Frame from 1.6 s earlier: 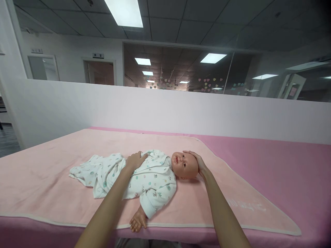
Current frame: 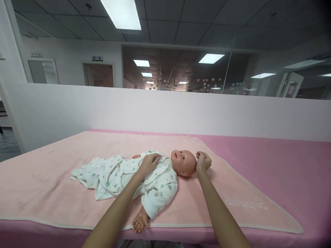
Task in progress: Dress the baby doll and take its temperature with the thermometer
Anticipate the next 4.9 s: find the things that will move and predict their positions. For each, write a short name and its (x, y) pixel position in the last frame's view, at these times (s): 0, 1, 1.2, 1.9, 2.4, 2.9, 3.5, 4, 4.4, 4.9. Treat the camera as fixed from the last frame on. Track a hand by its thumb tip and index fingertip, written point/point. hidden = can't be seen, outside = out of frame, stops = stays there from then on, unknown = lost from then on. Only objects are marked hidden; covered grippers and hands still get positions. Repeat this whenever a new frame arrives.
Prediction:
thin clear thermometer with blue cap: hidden hidden hidden (170, 155) (173, 152) (158, 153) (155, 155) stops
left hand: (160, 157)/(163, 158) (159, 154)/(160, 158) (159, 155)/(160, 158) (155, 175)/(155, 165) (137, 159)/(137, 158) (149, 154)/(150, 152) (145, 157)/(145, 160) (146, 156)/(147, 156) stops
right hand: (199, 152)/(197, 153) (159, 162)/(158, 160) (159, 161)/(158, 161) (179, 152)/(176, 147) (182, 150)/(180, 146) (173, 155)/(171, 151) (169, 157)/(166, 152) (167, 158)/(164, 155) stops

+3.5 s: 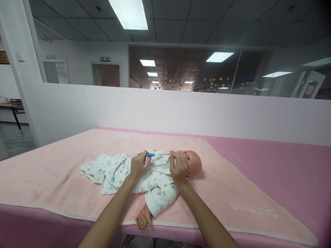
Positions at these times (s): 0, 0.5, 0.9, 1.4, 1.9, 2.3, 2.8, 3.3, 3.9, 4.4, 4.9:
thin clear thermometer with blue cap: (159, 154) (159, 153) (158, 153) (159, 154) (166, 156) (219, 201) stops
white patterned baby onesie: (139, 179) (139, 179) (139, 179) (139, 179) (139, 179) (139, 179) (133, 173) stops
left hand: (149, 156)/(149, 158) (150, 154)/(151, 154) (150, 155)/(151, 155) (150, 155)/(151, 156) (153, 155)/(154, 152) (174, 178)/(173, 165) (166, 164)/(167, 162) (166, 164)/(168, 160) (166, 163)/(169, 160) (166, 161)/(168, 159) (164, 160)/(168, 160)
right hand: (172, 156)/(170, 152) (171, 157)/(168, 155) (171, 157)/(168, 154) (171, 158)/(167, 153) (183, 165)/(178, 159) (231, 219)/(228, 211) (169, 162)/(165, 163) stops

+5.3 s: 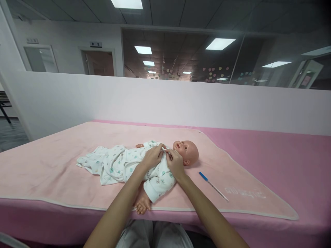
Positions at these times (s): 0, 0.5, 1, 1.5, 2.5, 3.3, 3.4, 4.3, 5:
white patterned baby onesie: (132, 162) (132, 162) (133, 162) (133, 163) (135, 167) stops
left hand: (162, 151)/(166, 149) (162, 153)/(166, 148) (163, 153)/(165, 146) (164, 153)/(166, 147) (153, 147)/(155, 146) (153, 157)/(154, 155) (153, 157)/(154, 156) (151, 154)/(153, 154) (153, 156)/(155, 156)
right hand: (169, 153)/(164, 152) (168, 154)/(164, 153) (168, 154)/(163, 153) (168, 153)/(163, 153) (168, 154)/(163, 149) (158, 155)/(156, 155) stops

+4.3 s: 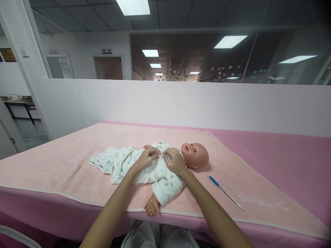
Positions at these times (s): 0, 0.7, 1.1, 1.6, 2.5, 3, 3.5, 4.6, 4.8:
left hand: (159, 156)/(161, 156) (161, 158)/(163, 158) (161, 158)/(163, 157) (161, 158)/(162, 156) (153, 164)/(156, 156) (148, 162)/(150, 160) (146, 160)/(151, 160) (149, 161)/(151, 161) (149, 162)/(151, 161)
right hand: (165, 156)/(163, 157) (165, 156)/(163, 157) (165, 155)/(164, 157) (165, 155)/(164, 156) (165, 155)/(163, 156) (158, 158)/(157, 157) stops

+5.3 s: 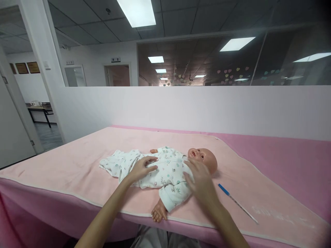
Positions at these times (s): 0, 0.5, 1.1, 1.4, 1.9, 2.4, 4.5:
thin clear thermometer with blue cap: (237, 203) (207, 183) (168, 157) (197, 122) (209, 136) hidden (214, 200)
left hand: (156, 166)/(158, 158) (176, 155)/(178, 149) (168, 152)/(172, 153) (158, 145)/(165, 145) (160, 147)/(165, 146) (163, 148)/(166, 147) (179, 163)/(183, 160)

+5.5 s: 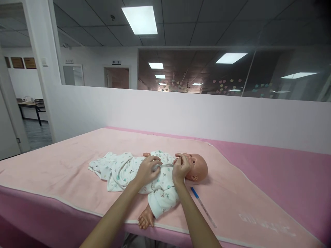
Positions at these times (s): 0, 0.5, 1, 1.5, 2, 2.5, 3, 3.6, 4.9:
right hand: (180, 159)/(175, 156) (171, 165)/(167, 158) (171, 166)/(167, 159) (172, 165)/(165, 159) (163, 166)/(160, 164) stops

